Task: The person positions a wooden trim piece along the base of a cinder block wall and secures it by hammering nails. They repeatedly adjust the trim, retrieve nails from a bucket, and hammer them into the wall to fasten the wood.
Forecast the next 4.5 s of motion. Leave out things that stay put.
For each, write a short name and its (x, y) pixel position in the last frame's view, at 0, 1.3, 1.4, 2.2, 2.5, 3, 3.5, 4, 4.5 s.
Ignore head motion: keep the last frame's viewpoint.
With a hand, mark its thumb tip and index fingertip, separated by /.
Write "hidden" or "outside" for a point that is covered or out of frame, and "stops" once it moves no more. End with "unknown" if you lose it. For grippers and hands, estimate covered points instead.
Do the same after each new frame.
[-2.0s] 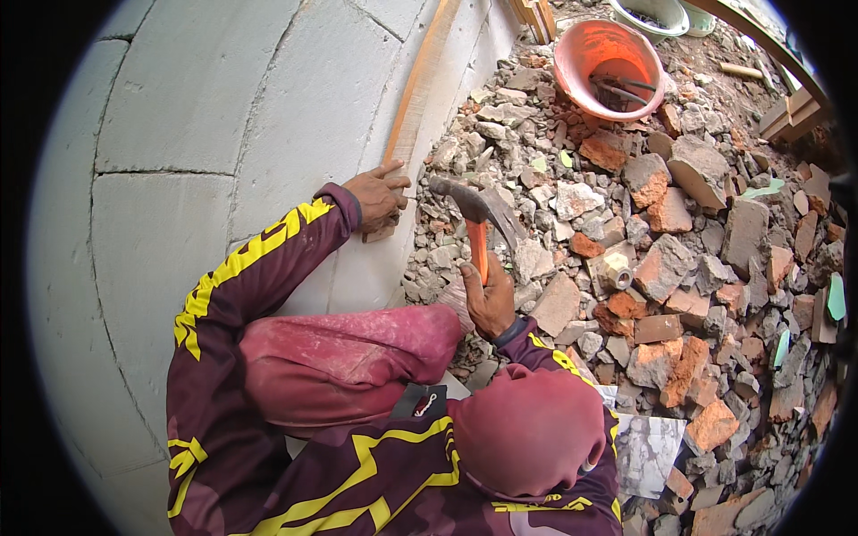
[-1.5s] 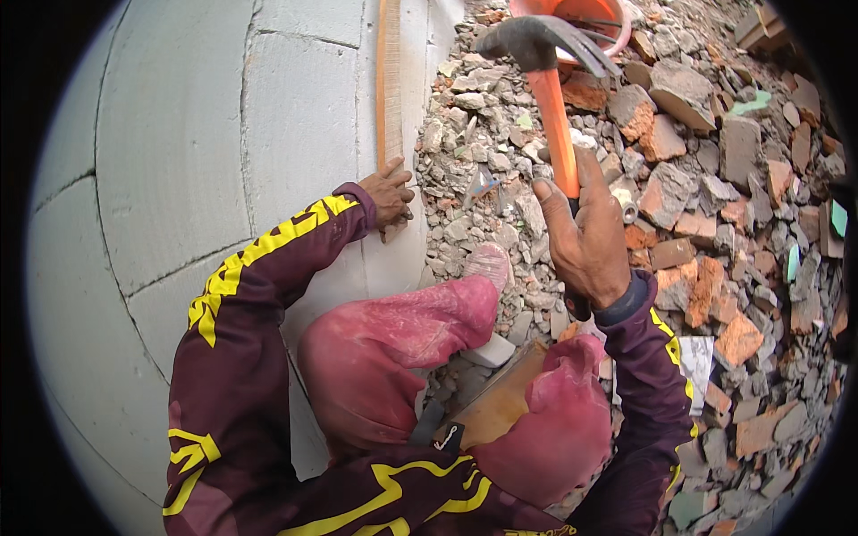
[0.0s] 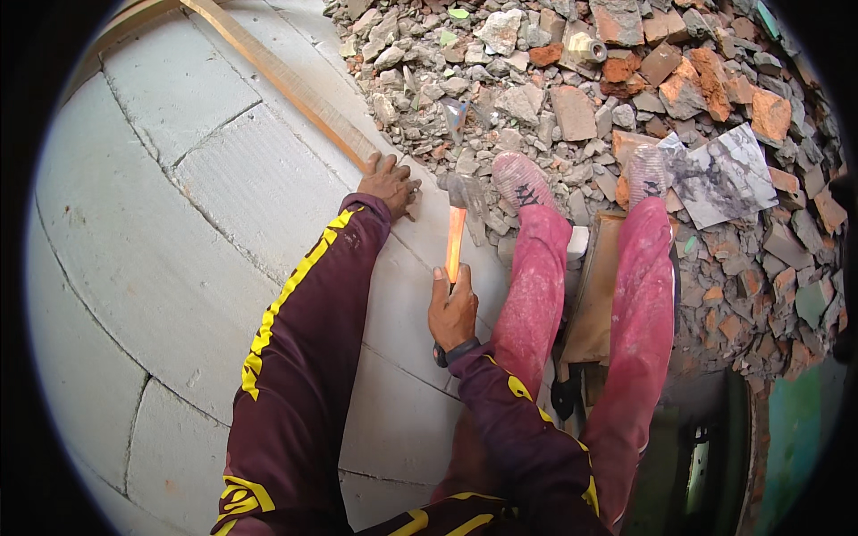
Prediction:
claw hammer with orange and black handle: (456, 241) (477, 250) (481, 262) (494, 266) (459, 249) (459, 274) (445, 237) (470, 273) (523, 228)
left hand: (409, 200)/(413, 183) (393, 188)/(402, 178) (393, 187)/(403, 178) (393, 185)/(402, 178) (395, 187)/(402, 180) stops
right hand: (437, 271)/(447, 272) (439, 278)/(448, 279) (442, 278)/(451, 280) (450, 282)/(456, 288) (436, 278)/(444, 282) (431, 279)/(443, 282) (433, 272)/(441, 277) (434, 270)/(443, 279) (498, 253)/(504, 271)

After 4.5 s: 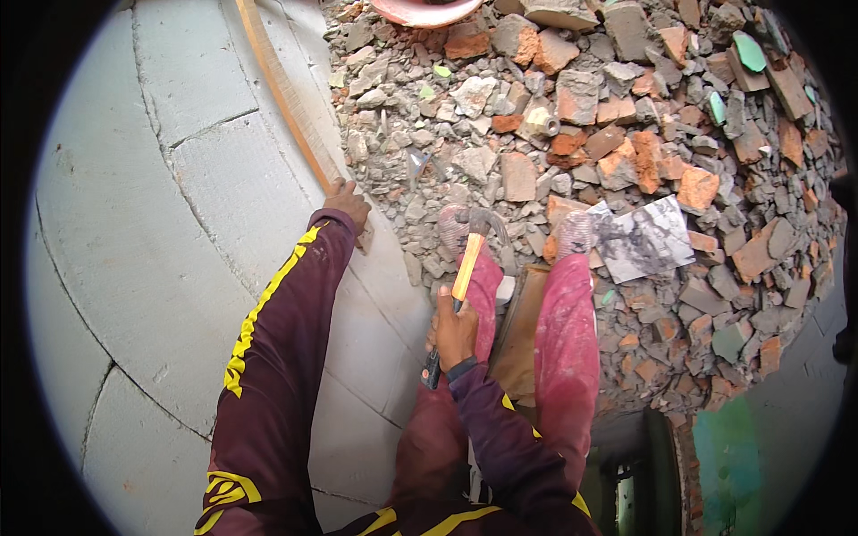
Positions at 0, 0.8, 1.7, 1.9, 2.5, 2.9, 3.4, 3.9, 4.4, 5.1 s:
claw hammer with orange and black handle: (465, 272) (513, 216) (528, 60) (513, 39) (491, 81) (513, 131) (517, 129) (508, 117) (497, 121) hidden
left hand: (355, 220)/(362, 214) (357, 226)/(357, 223) (361, 169)/(333, 170) (352, 160)/(331, 166) (336, 152)/(336, 140) (341, 147)/(340, 131) (329, 159)/(332, 136) (319, 147)/(334, 127) (315, 156)/(331, 136) (304, 170)/(322, 152)
right hand: (442, 291)/(444, 308) (502, 250)/(515, 256) (520, 97)/(525, 106) (512, 64)/(518, 75) (491, 82)/(496, 87) (516, 129)/(515, 135) (531, 159)/(534, 157) (521, 121)/(534, 119) (508, 137)/(517, 121) (492, 147)/(489, 137)

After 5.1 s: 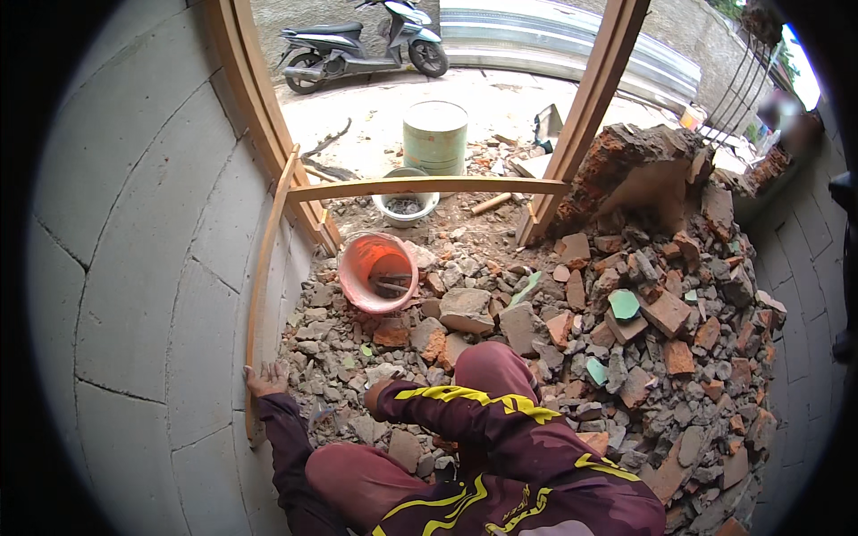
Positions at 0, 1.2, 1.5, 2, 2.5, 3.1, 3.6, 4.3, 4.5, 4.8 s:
right hand: (382, 414)/(383, 408) (372, 414)/(371, 408) (372, 415)/(372, 410) (371, 415)/(372, 410) (372, 416)/(370, 410) (369, 418)/(367, 411) (366, 419)/(365, 413) (360, 418)/(361, 414) stops

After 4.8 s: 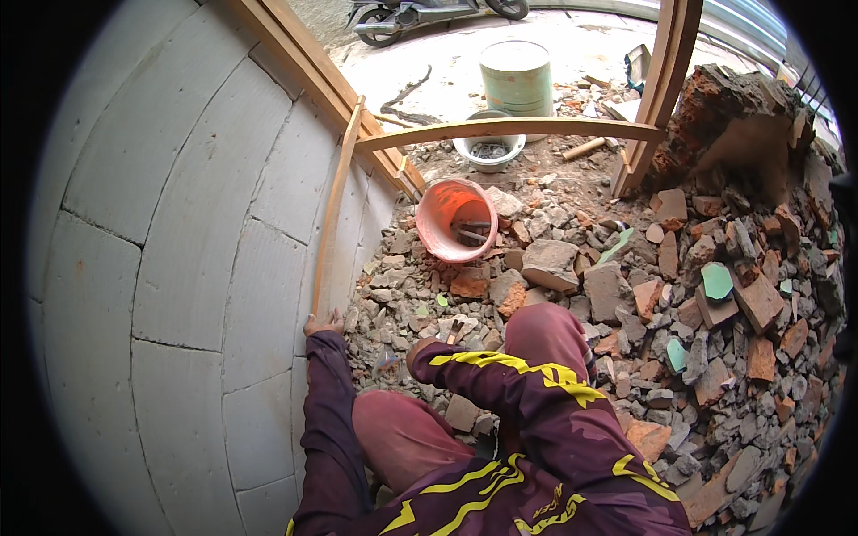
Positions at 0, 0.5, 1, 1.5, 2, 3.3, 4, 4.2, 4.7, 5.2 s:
left hand: (307, 314)/(324, 316) (310, 317)/(322, 312) (307, 315)/(321, 316) (309, 315)/(322, 314) (311, 316)/(325, 316) (314, 314)/(326, 314) (314, 315)/(329, 313) (313, 315)/(326, 313) (321, 313)/(329, 309) (339, 292)/(339, 293)

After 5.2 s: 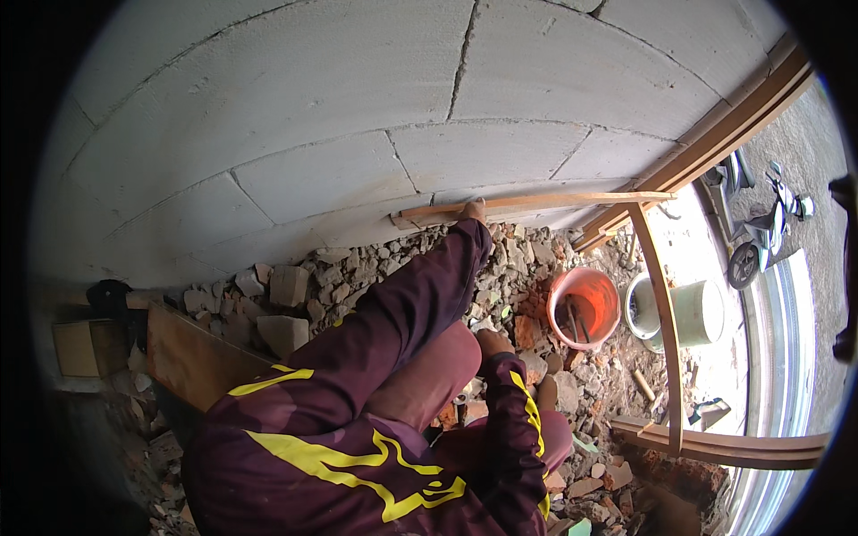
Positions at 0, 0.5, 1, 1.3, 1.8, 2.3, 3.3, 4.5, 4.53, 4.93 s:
left hand: (484, 202)/(478, 199) (490, 205)/(481, 199) (471, 196)/(469, 196) (469, 194)/(467, 194) (461, 184)/(460, 195) stops

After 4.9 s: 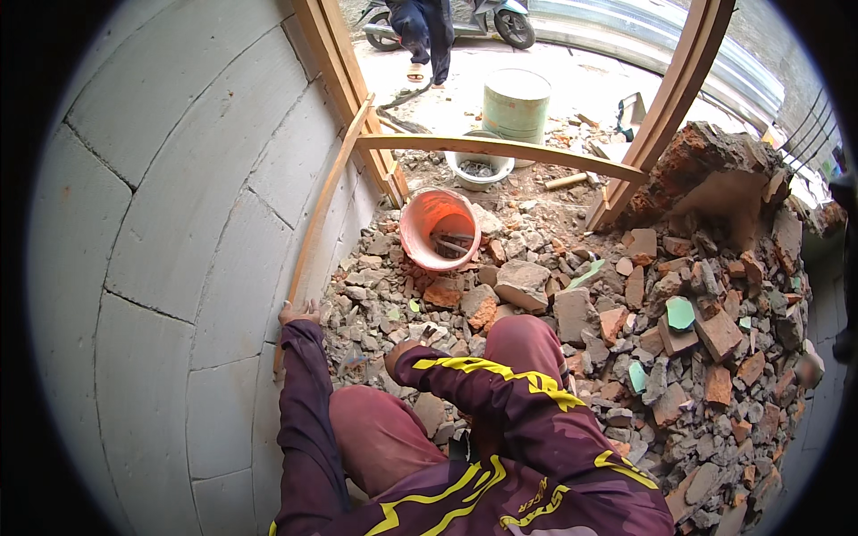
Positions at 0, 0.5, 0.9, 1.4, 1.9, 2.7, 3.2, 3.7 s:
claw hammer with orange and black handle: (425, 336) (424, 335) (422, 336) (423, 337) (426, 337) (425, 340) (426, 345) (414, 387)
left hand: (284, 302)/(295, 303) (279, 296)/(292, 299) (279, 295)/(292, 299) (280, 296)/(297, 299) (283, 303)/(295, 305) (279, 303)/(293, 306) (280, 311)/(293, 315) (280, 312)/(295, 330)
right hand: (397, 374)/(400, 368) (393, 372)/(392, 366) (394, 369)/(392, 363) (407, 368)/(408, 360) (400, 372)/(402, 367) (392, 371)/(394, 369) (416, 375)/(419, 371) (427, 439)/(441, 431)

